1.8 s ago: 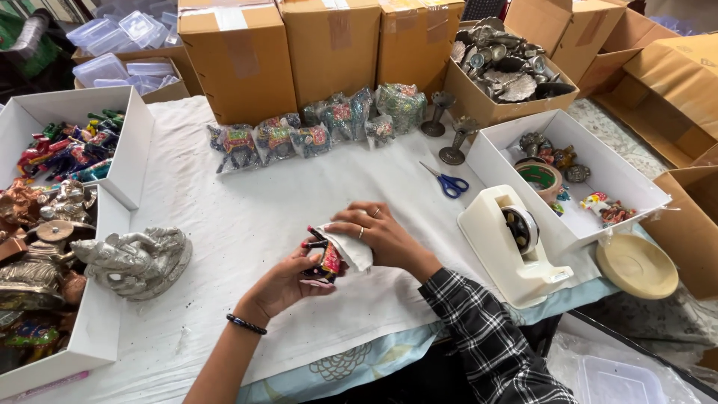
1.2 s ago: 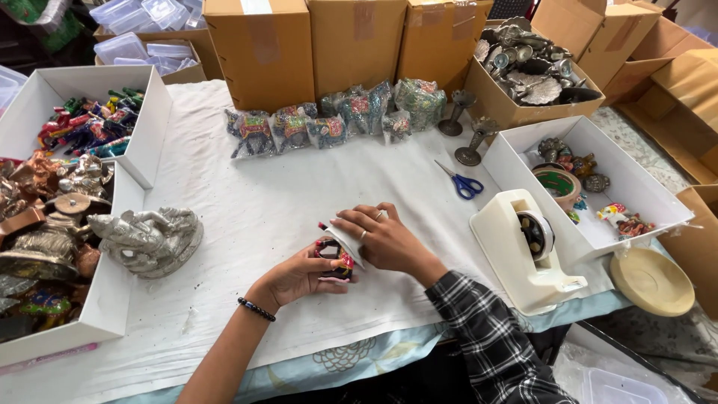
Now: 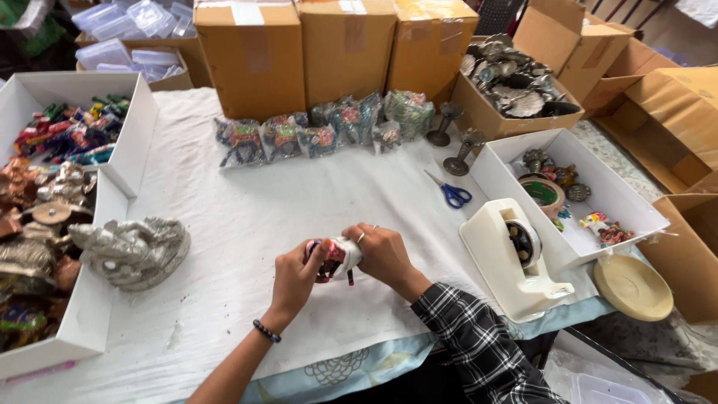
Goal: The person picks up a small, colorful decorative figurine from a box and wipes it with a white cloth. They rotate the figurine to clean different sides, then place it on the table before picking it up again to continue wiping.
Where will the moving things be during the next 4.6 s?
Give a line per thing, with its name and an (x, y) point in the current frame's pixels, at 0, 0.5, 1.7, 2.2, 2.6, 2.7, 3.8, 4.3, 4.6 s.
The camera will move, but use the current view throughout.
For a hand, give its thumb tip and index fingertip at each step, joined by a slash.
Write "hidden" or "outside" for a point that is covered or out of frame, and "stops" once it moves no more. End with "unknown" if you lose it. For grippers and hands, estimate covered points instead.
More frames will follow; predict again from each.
black and red painted horse figurine: (330, 261) (322, 258) (340, 254) (334, 227) (339, 239) (337, 244) (300, 239) stops
small white wiping cloth: (349, 252) (348, 253) (361, 245) (362, 228) (367, 246) (366, 249) (368, 226) (360, 235) (361, 215)
left hand: (328, 244)/(326, 248) (318, 234)/(317, 255) (324, 236)/(340, 244) (314, 232)/(325, 222) (335, 252)/(335, 238) (338, 252)/(337, 242) (281, 221)/(308, 227) stops
right hand: (349, 254)/(348, 239) (350, 269)/(329, 230) (358, 245)/(361, 235) (361, 225)/(357, 208) (364, 246)/(361, 238) (358, 249)/(357, 236) (362, 229)/(355, 215) (363, 230)/(355, 224) (367, 238)/(353, 206)

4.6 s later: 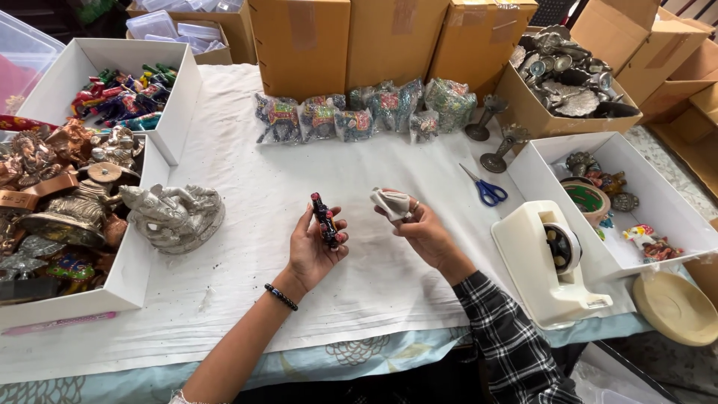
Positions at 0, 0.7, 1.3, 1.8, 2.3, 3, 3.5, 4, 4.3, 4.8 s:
black and red painted horse figurine: (324, 221) (330, 225) (332, 226) (349, 235) (345, 228) (348, 235) (348, 245) (340, 242) (347, 244) (351, 248)
small white wiping cloth: (390, 204) (387, 215) (370, 230) (360, 239) (352, 240) (347, 250) (380, 242) (365, 255) (372, 243) (377, 245)
left hand: (309, 204)/(339, 210) (312, 205)/(340, 220) (316, 207)/(341, 223) (331, 212)/(355, 230) (331, 214)/(358, 225) (333, 216)/(361, 227) (340, 226)/(365, 212) (331, 222)/(355, 213) (335, 224)/(360, 216) (339, 225)/(364, 218)
right hand: (395, 228)/(383, 194) (394, 215)/(387, 203) (377, 231)/(375, 221) (368, 242)/(363, 232) (366, 244)/(363, 234) (361, 253)/(344, 249) (385, 239)/(373, 225) (373, 255)/(358, 250) (381, 247)/(370, 242) (386, 244)/(374, 240)

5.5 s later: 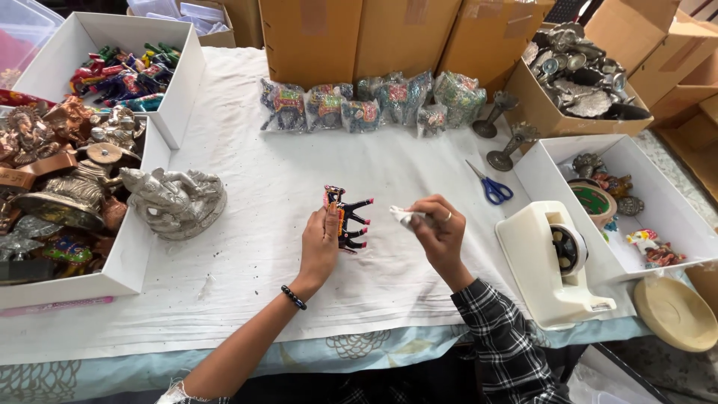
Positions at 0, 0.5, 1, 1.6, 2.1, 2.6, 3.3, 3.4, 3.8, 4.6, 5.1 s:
black and red painted horse figurine: (342, 220) (354, 222) (358, 222) (358, 216) (367, 219) (335, 207) (341, 209) (340, 209) (344, 211) (340, 212) (338, 215)
small white wiping cloth: (406, 217) (387, 222) (374, 226) (376, 226) (378, 213) (384, 208) (378, 213) (384, 206) (383, 222) (371, 223) (368, 224)
left hand: (334, 209)/(337, 215) (348, 212)/(348, 220) (353, 218)/(351, 220) (353, 216)/(351, 213) (364, 226)/(357, 209) (320, 201)/(336, 201) (328, 202)/(351, 201) (325, 199)/(351, 201) (342, 208)/(353, 201) (352, 223)/(334, 208) (354, 226)/(336, 208)
right hand: (406, 217)/(401, 210) (385, 224)/(385, 213) (379, 232)/(381, 222) (378, 225)/(383, 218) (383, 222)/(388, 219) (393, 215)/(395, 208) (390, 218)/(389, 211) (398, 210)/(395, 204) (392, 215)/(383, 220) (380, 224)/(380, 217) (374, 230)/(375, 217)

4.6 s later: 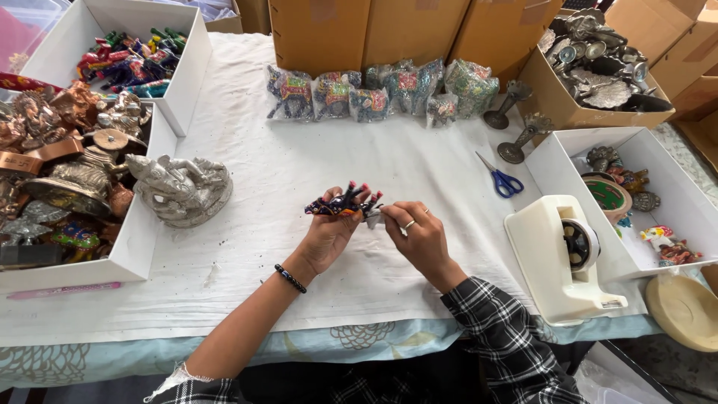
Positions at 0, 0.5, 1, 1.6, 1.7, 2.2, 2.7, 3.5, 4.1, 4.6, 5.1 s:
black and red painted horse figurine: (344, 204) (342, 207) (350, 210) (350, 210) (350, 211) (348, 210) (370, 236) (364, 210) (372, 224) (373, 221) (376, 228)
small white wiping cloth: (376, 215) (373, 217) (381, 227) (375, 229) (375, 231) (387, 222) (370, 221) (397, 215) (379, 215) (389, 209) (379, 227)
left hand: (356, 215)/(339, 199) (358, 218)/(340, 199) (364, 222)/(347, 202) (356, 216)/(346, 197) (355, 215)/(345, 198) (358, 221)/(348, 199) (347, 207)/(377, 207) (372, 223)/(359, 197) (374, 243)/(368, 199) (374, 243)/(357, 185) (377, 249)/(367, 196)
right hand: (385, 217)/(385, 209) (379, 223)/(380, 209) (380, 230)/(379, 216) (387, 229)/(376, 224) (386, 230)/(377, 226) (389, 224)/(384, 214) (383, 226)/(367, 215) (384, 224)/(389, 210) (389, 226)/(383, 209) (388, 225)/(382, 211) (380, 236)/(374, 225)

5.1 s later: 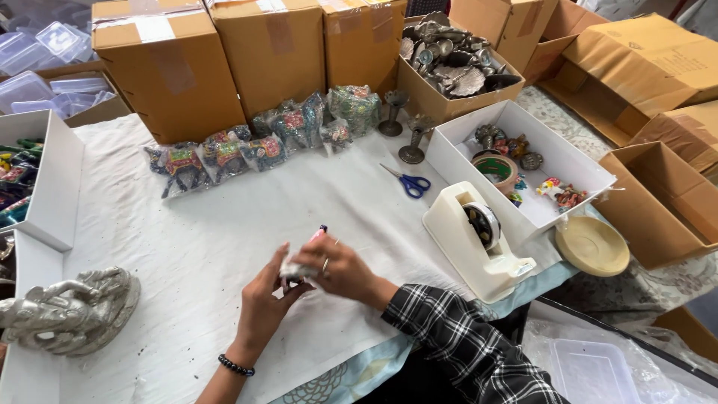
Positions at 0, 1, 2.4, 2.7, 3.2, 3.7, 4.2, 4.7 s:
black and red painted horse figurine: (298, 269) (301, 264) (303, 254) (305, 257) (289, 261) (288, 264) (279, 253) (288, 258)
small white wiping cloth: (296, 269) (311, 233) (322, 229) (324, 228) (310, 252) (301, 261) (295, 259) (309, 257)
left hand: (306, 289)/(279, 241) (309, 282)/(262, 234) (311, 290)/(300, 246) (304, 284)/(293, 245) (272, 258)/(287, 260) (311, 281)/(284, 244) (298, 276)/(272, 246) (303, 277)/(278, 248)
right hand: (302, 277)/(289, 270) (323, 243)/(307, 235) (328, 231)/(318, 219) (326, 232)/(316, 218) (315, 256)/(298, 241) (304, 270)/(291, 252) (310, 263)/(292, 255) (314, 260)/(299, 249)

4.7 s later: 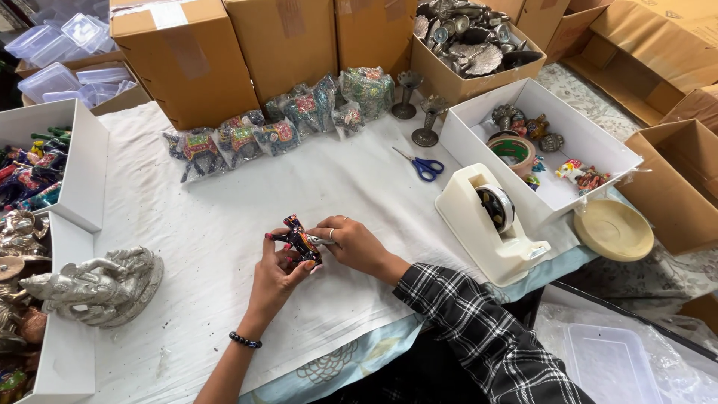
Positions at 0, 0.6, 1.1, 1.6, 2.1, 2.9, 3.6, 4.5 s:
black and red painted horse figurine: (298, 241) (289, 229) (301, 234) (304, 236) (306, 244) (311, 254) (295, 253) (284, 246)
small white wiping cloth: (319, 240) (307, 256) (322, 229) (323, 232) (318, 231) (323, 241) (321, 258) (302, 232)
left hand: (313, 260)/(288, 231) (308, 258)/(277, 223) (313, 266)/(288, 223) (311, 260)/(299, 224) (300, 250)/(298, 222) (299, 263)/(287, 224) (322, 265)/(266, 216) (311, 256)/(292, 240)
right hand: (324, 243)/(309, 232) (316, 260)/(296, 251) (331, 233)/(315, 219) (316, 248)/(306, 218) (321, 239)/(309, 222) (316, 259)/(310, 239) (319, 269)/(315, 257) (319, 243)/(300, 226)

